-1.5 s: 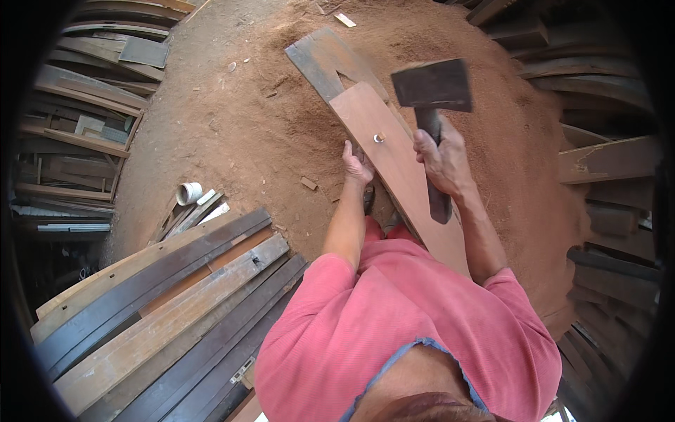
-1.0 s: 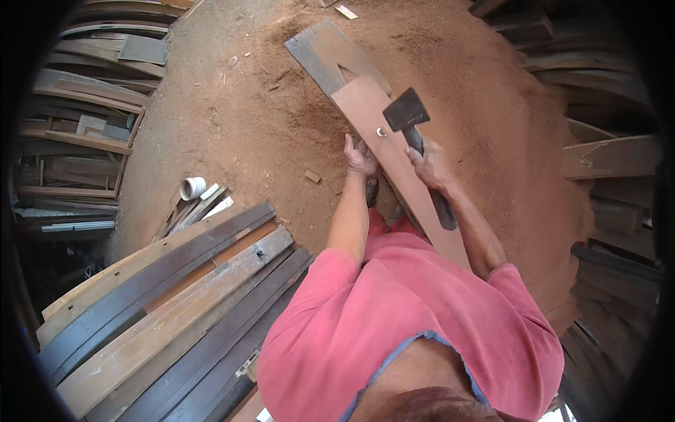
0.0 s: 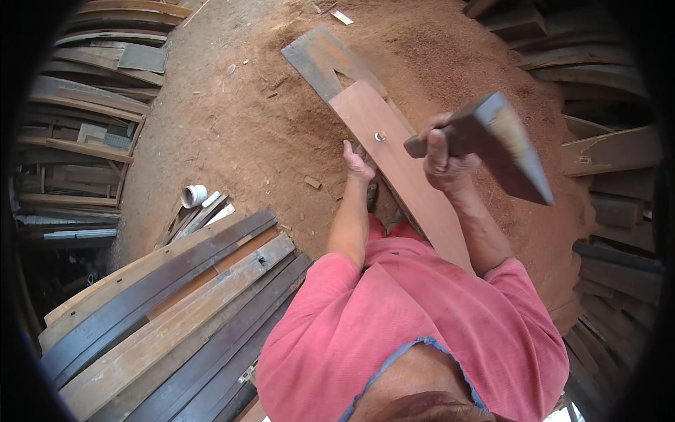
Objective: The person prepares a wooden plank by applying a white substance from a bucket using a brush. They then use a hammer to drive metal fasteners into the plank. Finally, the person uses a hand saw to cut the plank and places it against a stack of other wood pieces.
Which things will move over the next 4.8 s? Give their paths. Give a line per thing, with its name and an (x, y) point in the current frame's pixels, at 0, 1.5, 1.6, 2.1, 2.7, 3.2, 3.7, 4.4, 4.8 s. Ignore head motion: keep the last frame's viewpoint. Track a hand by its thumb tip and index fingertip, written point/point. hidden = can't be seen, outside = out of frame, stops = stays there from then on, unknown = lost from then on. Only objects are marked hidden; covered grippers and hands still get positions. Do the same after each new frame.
hatchet with dark handle: (469, 142) (406, 147) (413, 152) (442, 206) stops
thin dark wooden stick: hidden hidden hidden hidden hidden (451, 145) (415, 185) (374, 162) (373, 157)
left hand: (343, 140)/(370, 138) (341, 142)/(370, 138) (342, 140)/(369, 139) (342, 141)/(359, 133) (336, 144)/(347, 142) (339, 144)/(349, 139) (412, 189)/(405, 185) (360, 153)/(367, 163) (371, 165)/(380, 173)
right hand: (419, 134)/(425, 121) (405, 160)/(413, 156) (410, 168)/(416, 167) (438, 220)/(442, 206) (488, 203)/(489, 206) (458, 143)/(450, 139) (423, 189)/(426, 186) (386, 172)/(380, 177) (375, 163)/(368, 161)

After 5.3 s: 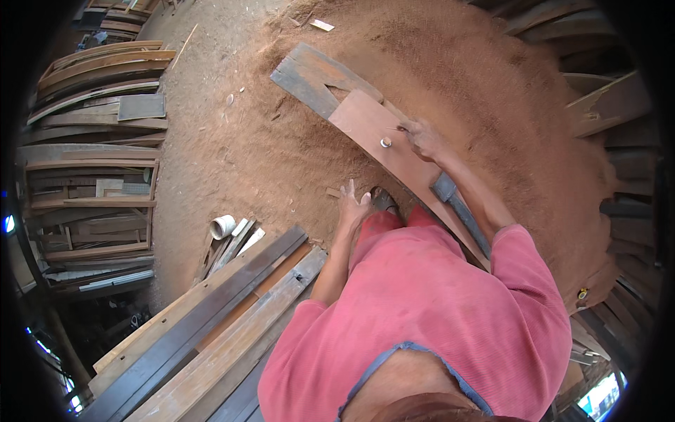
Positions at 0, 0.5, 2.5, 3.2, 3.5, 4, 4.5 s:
thin dark wooden stick: (401, 129) (393, 148) (408, 129) (409, 139) (394, 139) (404, 142) (442, 70)
left hand: (368, 193)/(351, 181) (383, 206)/(375, 198) (372, 156)/(375, 134) (380, 163)/(378, 141) (385, 171)/(384, 150) (381, 171)/(377, 150) (339, 153)/(346, 155)
right hand: (407, 132)/(401, 127) (408, 156)/(404, 151) (418, 129)/(415, 126) (417, 142)/(416, 138) (404, 142)/(402, 137) (415, 144)/(412, 139) (504, 114)/(502, 114)

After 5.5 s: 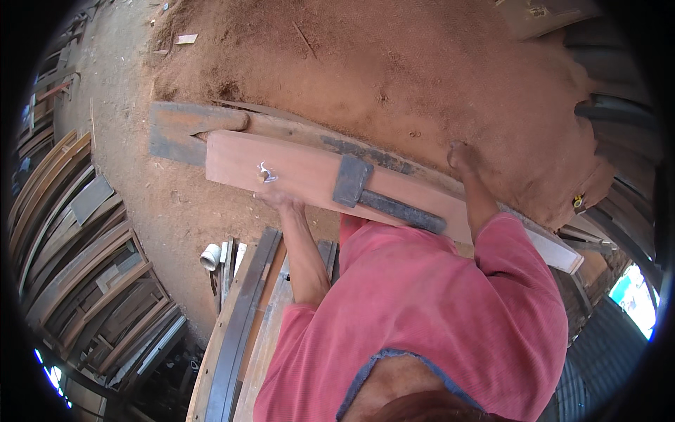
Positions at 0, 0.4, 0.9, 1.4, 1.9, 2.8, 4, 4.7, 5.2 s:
long pale wooden stick: hidden (408, 108) (227, 181) (203, 208) (235, 245) (215, 299) (330, 267) (259, 303) (233, 296)
left hand: (255, 189)/(266, 167) (256, 192)/(267, 167) (262, 185)/(272, 166) (264, 186)/(277, 164) (266, 183)/(284, 165) (244, 197)/(237, 189) (311, 188)/(293, 171) (262, 179)/(246, 163) (256, 167)/(249, 142)
right hand: (453, 153)/(454, 150) (420, 117)/(423, 108) (287, 148)/(278, 145) (289, 146)/(280, 145) (303, 162)/(300, 158) (299, 175)/(301, 169) (392, 127)/(396, 126) (338, 139)/(335, 131) (293, 129)/(290, 126)

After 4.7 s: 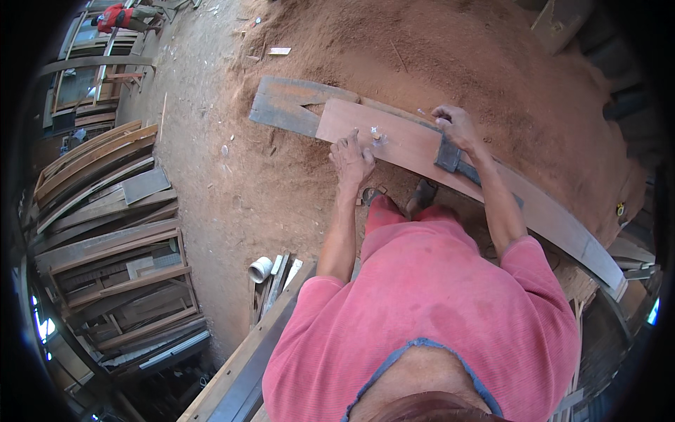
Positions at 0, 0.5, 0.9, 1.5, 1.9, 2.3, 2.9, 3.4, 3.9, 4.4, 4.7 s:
hatchet with dark handle: (464, 168) (464, 168) (464, 168) (464, 168) (464, 168) (464, 168) (464, 168) (469, 169) (442, 179) (393, 157) (384, 155)
long pale wooden stick: (441, 126) (431, 99) (431, 99) hidden hidden hidden hidden hidden hidden hidden hidden
left hand: (367, 150)/(354, 134) (359, 144)/(357, 119) (360, 149)/(373, 130) (316, 117)/(300, 108) (292, 104)/(271, 99) (308, 111)/(283, 100) (310, 111)/(284, 98) (297, 106)/(278, 96) (375, 140)/(375, 132) (365, 132)/(370, 114) (355, 127)/(356, 103)
right hand: (437, 120)/(434, 115) (399, 113)/(394, 111) (451, 103)/(451, 96) (453, 166)/(456, 152) (354, 155)/(372, 131) (365, 137)/(397, 129) (393, 155)/(407, 143) (446, 168)/(458, 154) (438, 214)/(452, 205) (386, 182)/(400, 183) (378, 185)/(392, 187)

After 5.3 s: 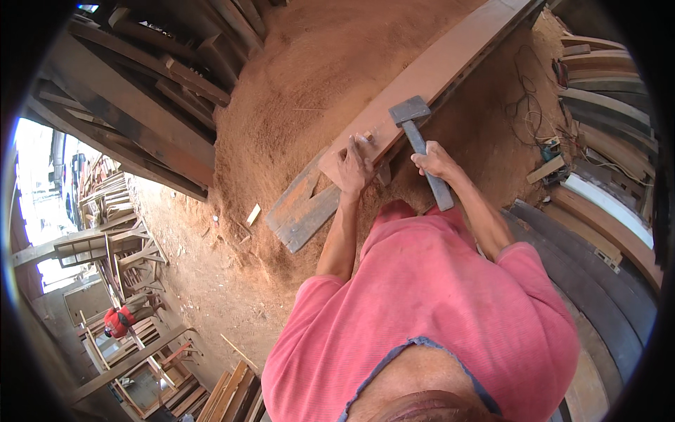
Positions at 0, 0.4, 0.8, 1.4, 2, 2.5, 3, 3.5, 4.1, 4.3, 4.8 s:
hatchet with dark handle: (416, 137) (412, 151) (409, 104) (409, 104) (409, 104) (409, 104) (412, 102) (399, 62) (387, 49) stops
left hand: (366, 162)/(351, 138) (366, 159)/(352, 137) (360, 158)/(348, 145) (311, 203)/(291, 202) (319, 195)/(296, 200) (327, 194)/(301, 200) (329, 194)/(305, 195) (323, 173)/(319, 181) (322, 175)/(328, 185) stops
right hand: (415, 159)/(422, 159) (416, 168)/(421, 171) (412, 138)/(415, 126) (472, 245)/(465, 253) (478, 180)/(477, 186) (475, 182)/(475, 190) (404, 134)/(415, 135) (401, 73)/(402, 82) (364, 87)/(366, 90) (368, 116)/(371, 117) (362, 112)/(358, 114)

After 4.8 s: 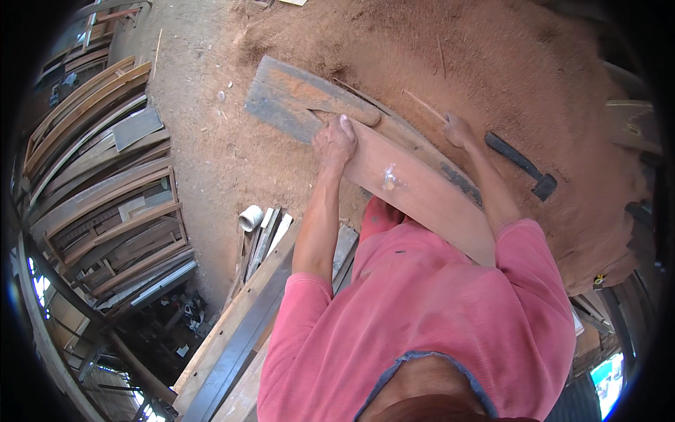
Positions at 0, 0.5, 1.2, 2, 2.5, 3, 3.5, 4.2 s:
long pale wooden stick: (426, 107) (420, 164) (423, 183) (391, 201) (393, 210) (379, 186) (364, 203) (417, 217)
left hand: (345, 118)/(338, 122) (346, 112)/(340, 119) (345, 111)/(339, 116) (348, 107)/(341, 113) (357, 105)/(351, 112) (359, 105)/(353, 108) (366, 100)/(361, 102) (346, 169)/(347, 167)
right hand: (447, 129)/(445, 120) (448, 166)/(448, 164) (450, 182)/(452, 181) (393, 213)/(396, 213) (383, 222)/(384, 222) (369, 196)/(366, 196) (363, 210)/(362, 211) (417, 226)/(421, 218)

